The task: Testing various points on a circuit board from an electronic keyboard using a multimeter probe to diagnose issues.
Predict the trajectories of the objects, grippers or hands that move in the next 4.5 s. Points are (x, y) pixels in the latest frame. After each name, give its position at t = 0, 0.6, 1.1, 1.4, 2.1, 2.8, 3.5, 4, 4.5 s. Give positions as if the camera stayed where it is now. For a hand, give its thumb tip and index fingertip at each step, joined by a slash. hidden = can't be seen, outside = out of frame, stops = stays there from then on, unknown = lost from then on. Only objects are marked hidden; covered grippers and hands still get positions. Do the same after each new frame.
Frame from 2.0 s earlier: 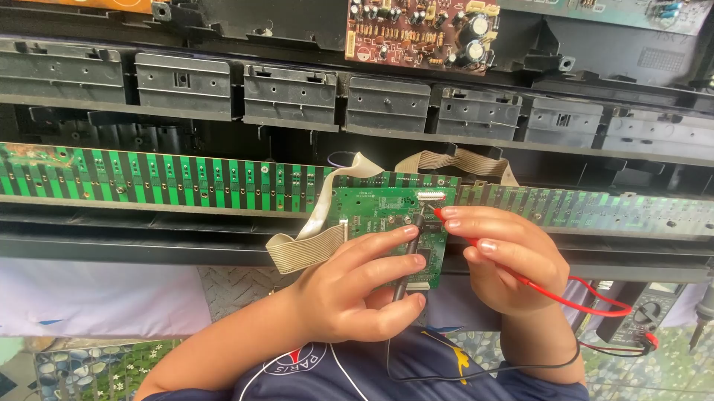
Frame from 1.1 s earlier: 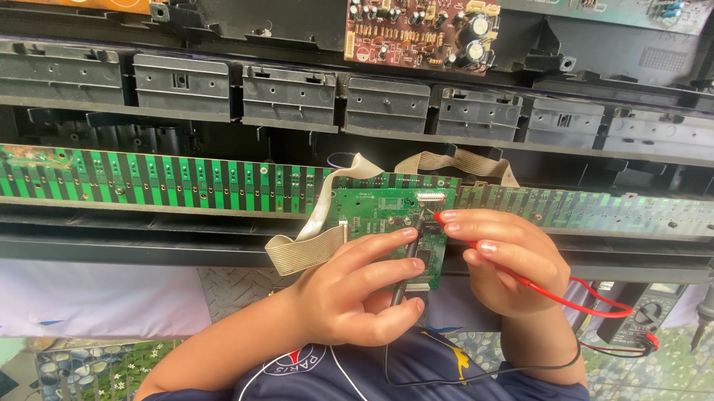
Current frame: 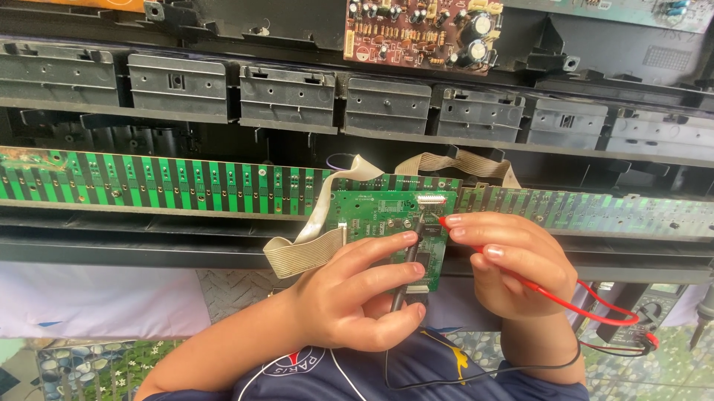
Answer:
red multimeter probe: (482, 251) (494, 249) (489, 246) (485, 246) (482, 247) (482, 247) (465, 264) (501, 256) (516, 255)
black multimeter probe: (406, 263) (409, 265) (412, 257) (411, 255) (411, 256) (409, 264) (408, 258) (406, 257) (406, 289)
left hand: (412, 294)/(417, 310) (414, 299)/(420, 313) (410, 289)/(421, 300) (409, 285)/(421, 299) (409, 284)/(419, 299) (408, 289)/(414, 305) (406, 288)/(412, 302) (403, 288)/(412, 297) (404, 309)/(423, 314)
right hand: (470, 253)/(485, 250) (477, 250)/(500, 240) (474, 250)/(496, 241) (473, 251)/(491, 246) (469, 253)/(488, 249) (467, 250)/(489, 247) (436, 277)/(451, 272) (481, 250)/(503, 242) (488, 241)/(496, 235)

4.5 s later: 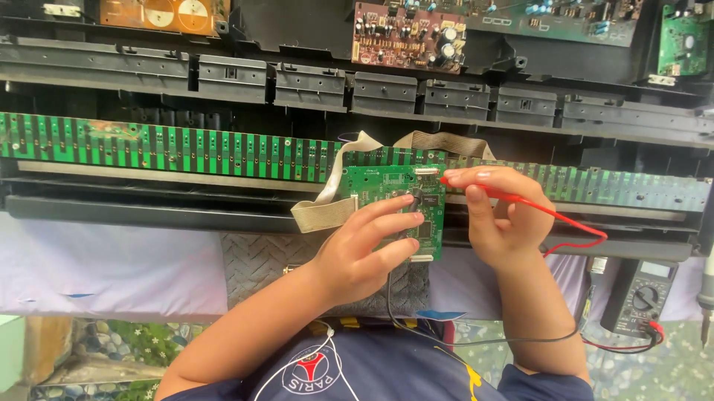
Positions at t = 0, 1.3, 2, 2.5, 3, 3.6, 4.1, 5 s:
red multimeter probe: (493, 193) (505, 215) (486, 216) (486, 211) (486, 215) (485, 213) (477, 218) (471, 208)
black multimeter probe: (406, 226) (415, 237) (404, 223) (399, 220) (394, 216) (395, 212) (391, 212) (397, 221)
left hand: (404, 243)/(420, 246) (408, 251)/(432, 251) (401, 249)/(413, 243) (400, 250)/(407, 240) (402, 253)/(405, 242) (402, 252)/(405, 243) (400, 252)/(401, 244) (406, 261)/(403, 248)
right hand: (471, 183)/(477, 178) (476, 204)/(485, 198) (456, 211)/(472, 202) (457, 206)/(472, 198) (457, 207)/(469, 203) (458, 205)/(470, 199) (445, 214)/(457, 209) (447, 212)/(461, 198)

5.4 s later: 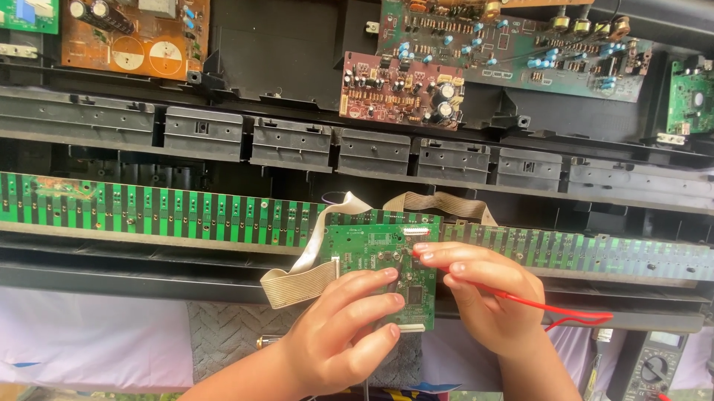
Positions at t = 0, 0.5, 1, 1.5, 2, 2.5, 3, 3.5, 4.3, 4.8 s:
red multimeter probe: (471, 281) (468, 284) (482, 276) (489, 273) (466, 298) (466, 301) (470, 298) (493, 285) (459, 290) (445, 292)
black multimeter probe: (389, 292) (393, 298) (392, 304) (395, 300) (392, 296) (392, 299) (400, 299) (403, 297) (384, 315) (391, 316)
left hand: (399, 329)/(393, 329) (410, 327)/(398, 339) (406, 328)/(399, 341) (395, 318)/(398, 338) (392, 317)/(396, 333) (394, 321)/(400, 339) (400, 321)/(403, 339) (396, 321)/(407, 338) (393, 319)/(401, 337) (400, 330)/(403, 344)
right hand: (441, 280)/(457, 271) (443, 283)/(452, 275) (457, 276)/(470, 262) (467, 269)/(478, 258) (437, 287)/(451, 281) (435, 291)/(449, 290) (444, 286)/(455, 283) (463, 271)/(475, 263) (427, 283)/(441, 278) (420, 295)/(431, 289)

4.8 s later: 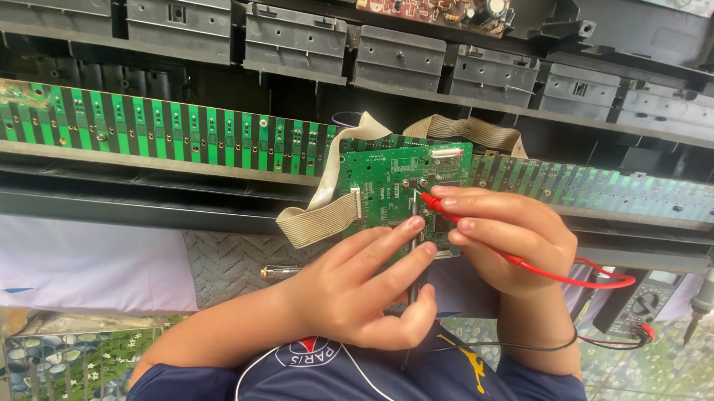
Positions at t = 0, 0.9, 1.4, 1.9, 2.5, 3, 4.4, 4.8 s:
red multimeter probe: (477, 232) (493, 234) (496, 224) (495, 220) (504, 217) (505, 215) (516, 217) (515, 225)
black multimeter probe: (413, 256) (411, 263) (399, 254) (395, 237) (387, 231) (388, 232) (397, 232) (397, 233)
left hand: (421, 271)/(428, 288) (421, 279)/(426, 292) (397, 261)/(417, 282) (402, 257)/(401, 278) (392, 260)/(385, 262) (391, 263)/(389, 275) (387, 257)/(397, 277) (386, 257)/(399, 277)
right hand: (445, 234)/(461, 228) (466, 230)/(480, 220) (481, 225)/(497, 215) (479, 217)/(495, 211) (484, 217)/(498, 203) (482, 214)/(501, 203) (501, 210)/(509, 206) (498, 218)/(509, 213)

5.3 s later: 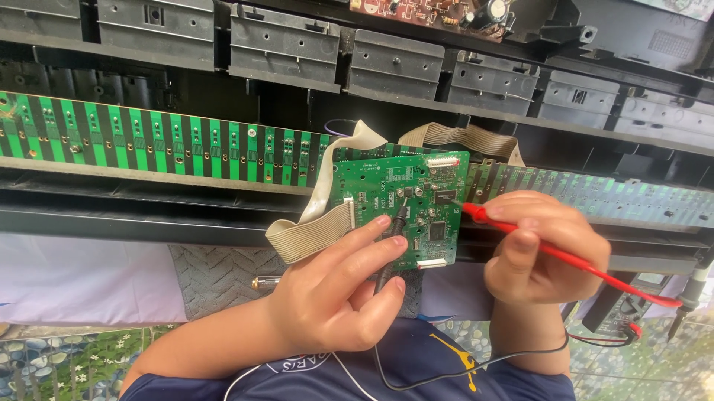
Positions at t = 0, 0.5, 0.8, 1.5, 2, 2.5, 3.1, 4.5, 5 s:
red multimeter probe: (527, 238) (522, 242) (521, 241) (488, 244) (493, 251) (495, 249) (495, 246) (511, 248) (523, 235)
black multimeter probe: (392, 238) (390, 239) (390, 239) (390, 240) (391, 242) (405, 252) (400, 244) (414, 258) (418, 263)
left hand: (378, 264)/(394, 285) (375, 262)/(389, 284) (379, 265)/(384, 284) (379, 265)/(384, 284) (380, 267)/(385, 286) (409, 279)/(401, 288) (398, 283)/(391, 278) (410, 295)/(405, 291) (413, 303)/(408, 298)
right hand: (523, 226)/(531, 225) (505, 230)/(515, 223) (505, 228)/(516, 219) (474, 240)/(480, 237) (468, 244)/(483, 238) (468, 240)/(480, 233) (467, 234)/(485, 230) (490, 237)/(496, 227) (509, 214)/(517, 212)

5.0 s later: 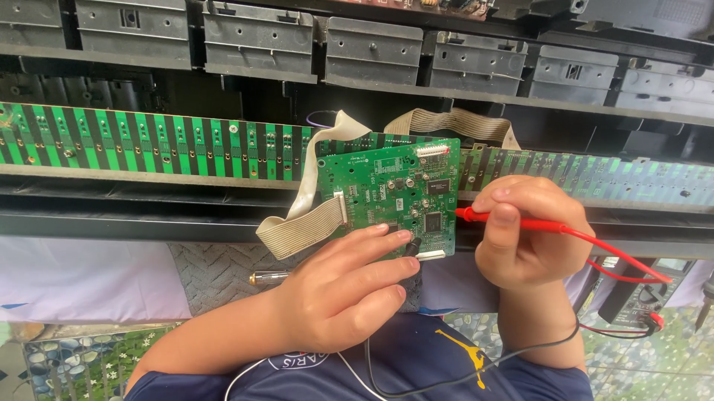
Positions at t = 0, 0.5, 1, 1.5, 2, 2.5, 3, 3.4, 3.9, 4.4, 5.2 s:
red multimeter probe: (515, 222) (508, 219) (505, 222) (506, 220) (511, 215) (515, 209) (516, 212) (514, 214) (514, 214) (511, 214) (502, 241)
black multimeter probe: (406, 254) (409, 252) (410, 247) (409, 249) (412, 251) (420, 259) (430, 274) (434, 276) (433, 278) (421, 275) (416, 261)
left hand: (403, 295)/(394, 290) (405, 288)/(398, 289) (404, 284)/(397, 289) (405, 282)/(393, 294) (406, 289)/(395, 292) (415, 300)/(408, 312) (422, 307)/(418, 324) (433, 308)/(432, 325) (435, 313)/(434, 324) (424, 307)/(423, 322) (417, 294)/(419, 305)
right hand: (500, 201)/(508, 198) (486, 202)/(493, 192) (484, 203)/(494, 194) (483, 202)/(492, 193) (485, 199)/(494, 187) (488, 193)/(502, 180) (487, 196)/(498, 185) (486, 196)/(497, 185) (485, 196)/(495, 185) (484, 195)/(497, 185) (466, 215)/(476, 218)

